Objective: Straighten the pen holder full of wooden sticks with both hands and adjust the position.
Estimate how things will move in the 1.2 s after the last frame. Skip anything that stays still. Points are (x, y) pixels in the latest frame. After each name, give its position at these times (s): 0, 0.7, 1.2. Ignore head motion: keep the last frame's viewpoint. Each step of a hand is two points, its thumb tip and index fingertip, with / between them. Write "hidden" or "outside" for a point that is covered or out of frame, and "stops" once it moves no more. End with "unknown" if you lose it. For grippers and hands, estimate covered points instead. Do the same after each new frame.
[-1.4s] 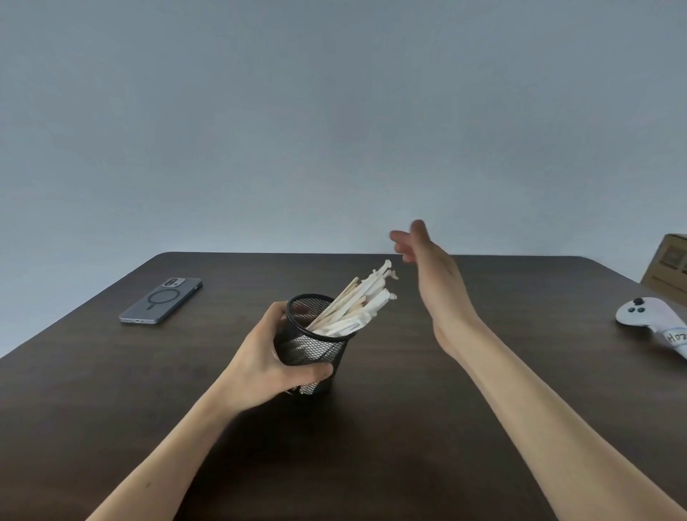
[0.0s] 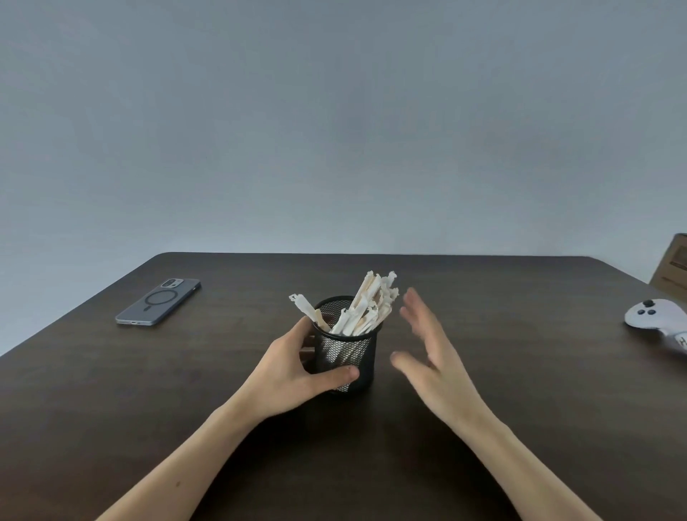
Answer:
black mesh pen holder with wooden sticks: (346, 346) (349, 341) (360, 339)
left hand: (353, 372)/(340, 330) (342, 373)/(339, 338) (356, 373)/(349, 343)
right hand: (395, 354)/(405, 287) (359, 365)/(362, 320) (372, 365)/(382, 320)

